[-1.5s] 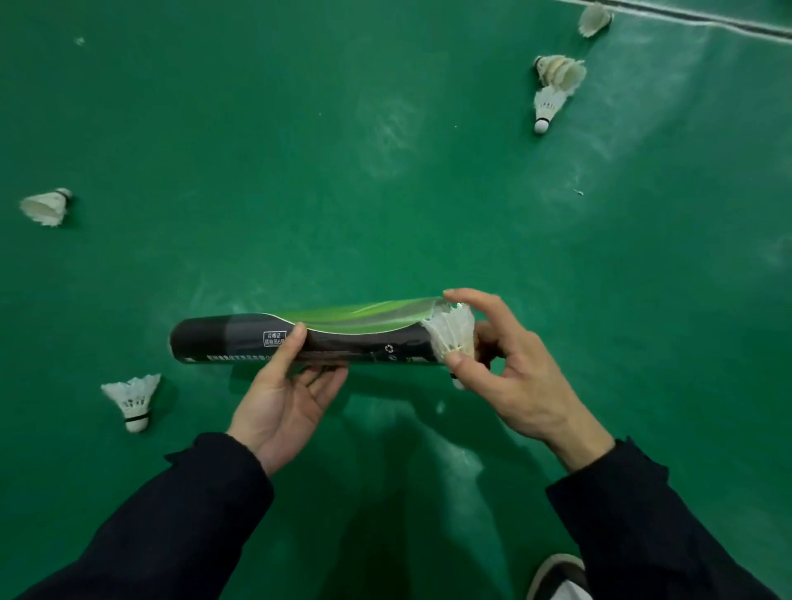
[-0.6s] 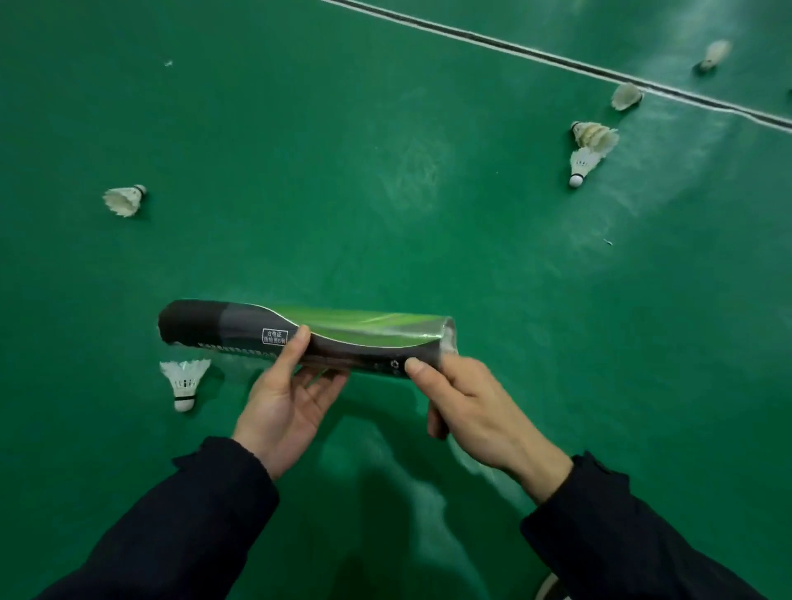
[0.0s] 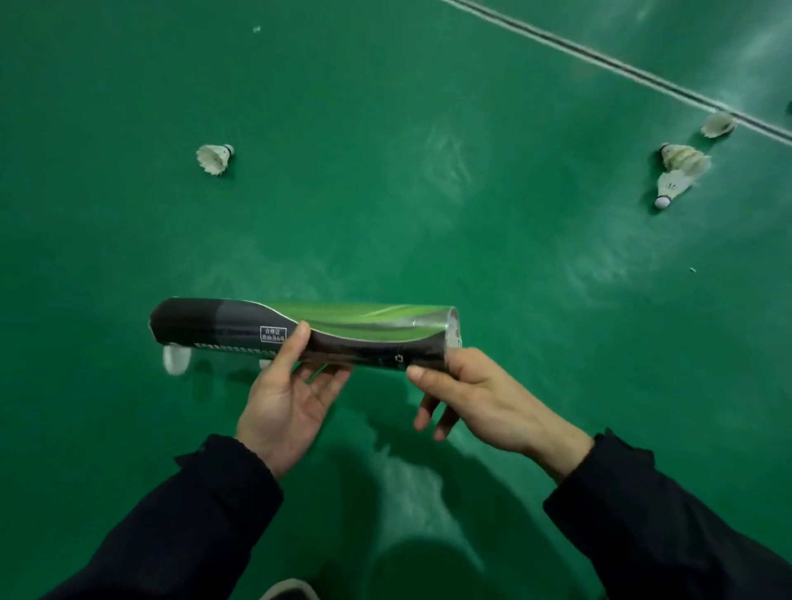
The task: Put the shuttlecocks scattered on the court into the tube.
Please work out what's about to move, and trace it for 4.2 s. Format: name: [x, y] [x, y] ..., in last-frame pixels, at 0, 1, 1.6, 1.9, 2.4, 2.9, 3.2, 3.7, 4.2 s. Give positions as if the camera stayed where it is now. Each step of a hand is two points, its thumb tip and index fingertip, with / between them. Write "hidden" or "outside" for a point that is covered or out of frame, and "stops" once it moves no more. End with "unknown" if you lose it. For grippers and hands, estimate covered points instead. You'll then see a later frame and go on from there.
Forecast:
black and green shuttlecock tube: [306, 333] [315, 356] [373, 347] [381, 352] [364, 354] [370, 351] [361, 356] [352, 352] [331, 349]
white round tube lid: [177, 359] [177, 359] [205, 362] [184, 340] [172, 336] [184, 353] [189, 354] [195, 349] [162, 332]
left hand: [307, 328]/[324, 328] [132, 370]/[167, 364] [217, 373]/[196, 345] [170, 330]/[172, 328] [156, 329]/[163, 336] [162, 338]/[184, 340] [182, 352]/[190, 337] [147, 319]/[215, 307] [137, 313]/[188, 303]
right hand: [411, 373]/[387, 359] [413, 358]/[400, 359] [457, 357]/[452, 356] [466, 358]/[453, 363] [451, 361]/[444, 362] [460, 353]/[451, 355] [455, 360]/[445, 358] [450, 355]/[445, 360] [438, 354]/[437, 358]

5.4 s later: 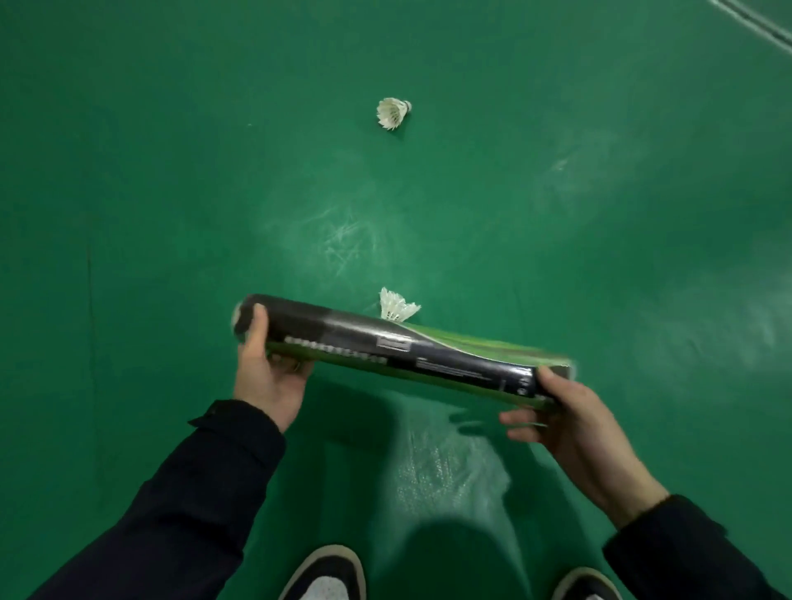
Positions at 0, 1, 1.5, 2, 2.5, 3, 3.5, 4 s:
black and green shuttlecock tube: [403, 351] [257, 356] [225, 363] [254, 369] [272, 364] [350, 344] [380, 336] [406, 341]
white feather shuttlecock: [396, 307] [396, 307] [451, 295] [415, 330] [436, 335] hidden hidden hidden
left hand: [263, 307]/[284, 311] [125, 350]/[135, 377] [84, 377]/[110, 384] [113, 357]/[130, 376] [135, 352]/[138, 383] [177, 342]/[189, 346] [200, 324]/[233, 324] [271, 322]/[276, 330]
right hand: [531, 371]/[503, 377] [443, 324]/[435, 307] [461, 318]/[467, 312] [421, 372]/[399, 369] [419, 370]/[414, 385] [503, 320]/[473, 356] [527, 317]/[502, 327] [521, 343]/[542, 331]

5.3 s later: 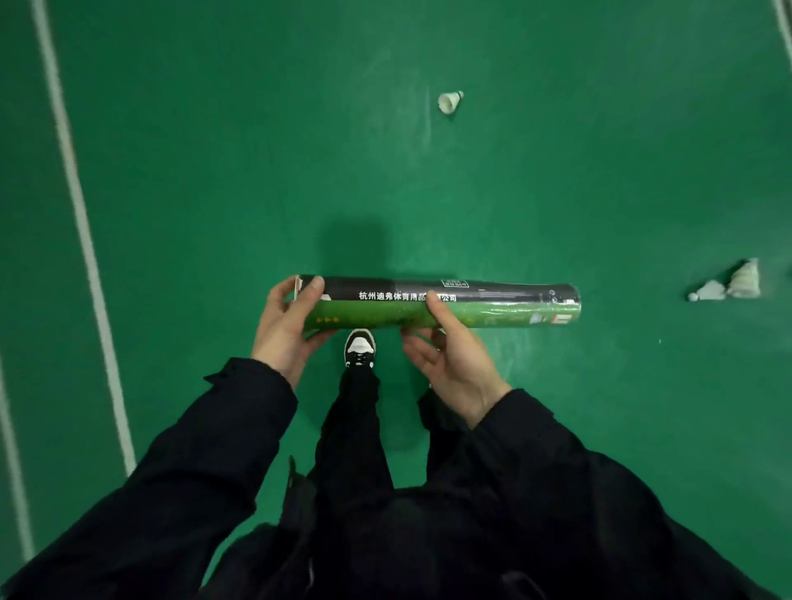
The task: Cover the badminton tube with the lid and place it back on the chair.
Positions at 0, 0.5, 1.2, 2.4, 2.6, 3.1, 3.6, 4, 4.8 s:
black and green shuttlecock tube: [437, 303] [15, 287] outside outside outside outside outside outside outside
left hand: [324, 281]/[308, 278] outside outside outside outside outside outside outside outside
right hand: [425, 295]/[415, 309] outside/[18, 318] outside outside outside outside outside outside outside

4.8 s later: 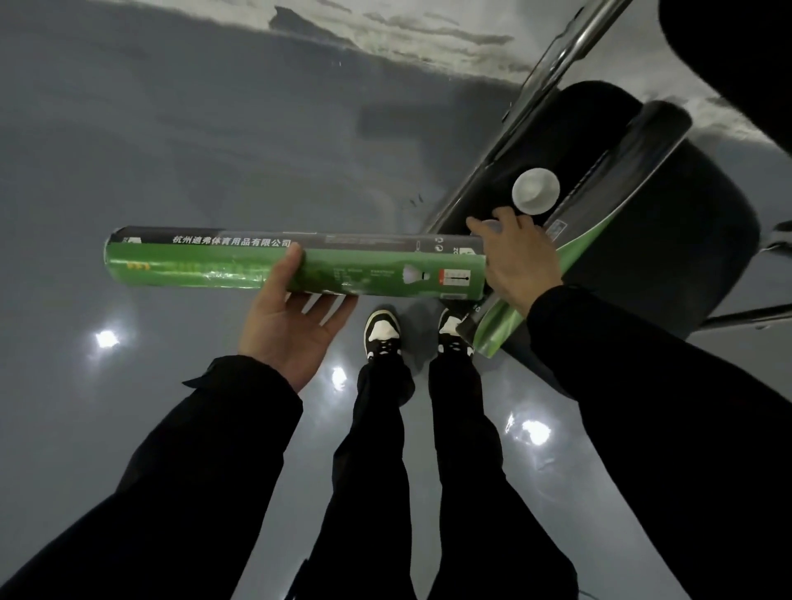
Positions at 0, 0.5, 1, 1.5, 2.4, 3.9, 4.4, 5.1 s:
black and green shuttlecock tube: [297, 262] [363, 228] [548, 236] [664, 305] [721, 335] [655, 361] [647, 342] [679, 346]
translucent white tube lid: [491, 228] [580, 253] outside outside outside outside outside hidden
left hand: [306, 254]/[321, 264] [356, 209]/[377, 227] [583, 215]/[577, 236] [727, 298]/[681, 305] [566, 172]/[531, 198] [504, 239]/[495, 259] [504, 225]/[484, 242] [551, 200]/[519, 208]
right hand: [490, 260]/[475, 217] [556, 279]/[587, 211] outside outside outside outside outside outside

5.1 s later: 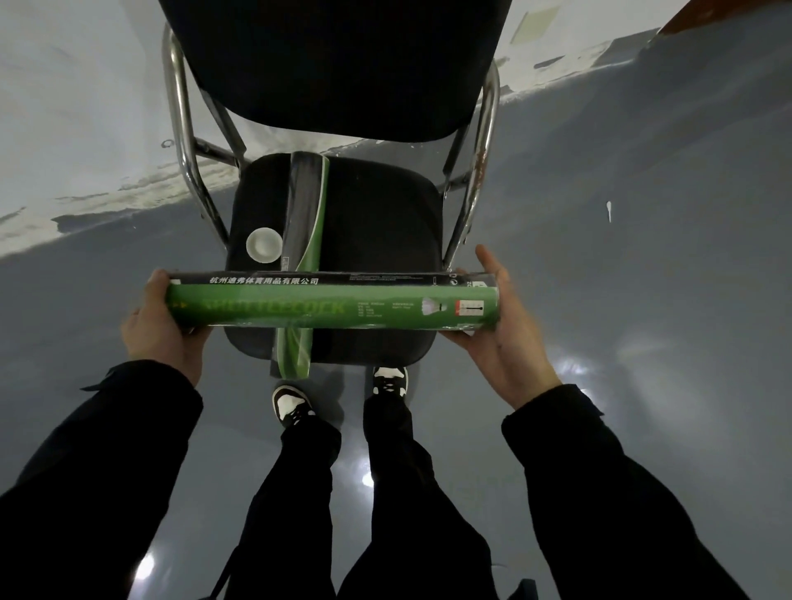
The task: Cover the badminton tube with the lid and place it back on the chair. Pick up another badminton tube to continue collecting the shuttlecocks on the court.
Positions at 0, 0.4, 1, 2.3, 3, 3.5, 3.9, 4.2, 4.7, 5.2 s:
black and green shuttlecock tube: [332, 301] [342, 314] [406, 313] [380, 257] [361, 261] [352, 282] [352, 282] hidden hidden hidden
green and black shuttlecock tube: [301, 257] [301, 257] [301, 257] [268, 279] [213, 317] outside outside hidden hidden outside
left hand: [172, 267]/[178, 279] [186, 279]/[195, 284] [350, 223]/[341, 223] [311, 372]/[281, 347] [292, 395]/[260, 375] outside/[164, 567] outside outside unknown
right hand: [493, 270]/[478, 252] [492, 290]/[464, 282] [434, 402]/[442, 355] [353, 313]/[409, 284] [338, 306]/[372, 266] [210, 501]/[207, 497] outside outside outside outside

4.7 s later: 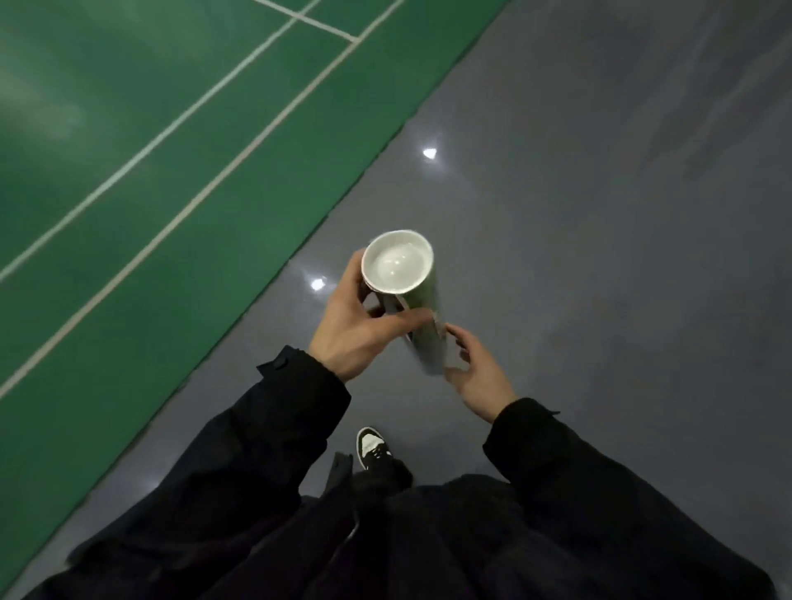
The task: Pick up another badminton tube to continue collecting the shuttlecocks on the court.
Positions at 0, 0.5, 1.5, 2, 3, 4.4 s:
green and black shuttlecock tube: [413, 303] [163, 212] outside outside outside outside
left hand: [427, 322]/[400, 255] [59, 177]/[64, 192] outside outside outside outside
right hand: [441, 369]/[442, 330] [269, 234]/[295, 213] outside outside outside outside

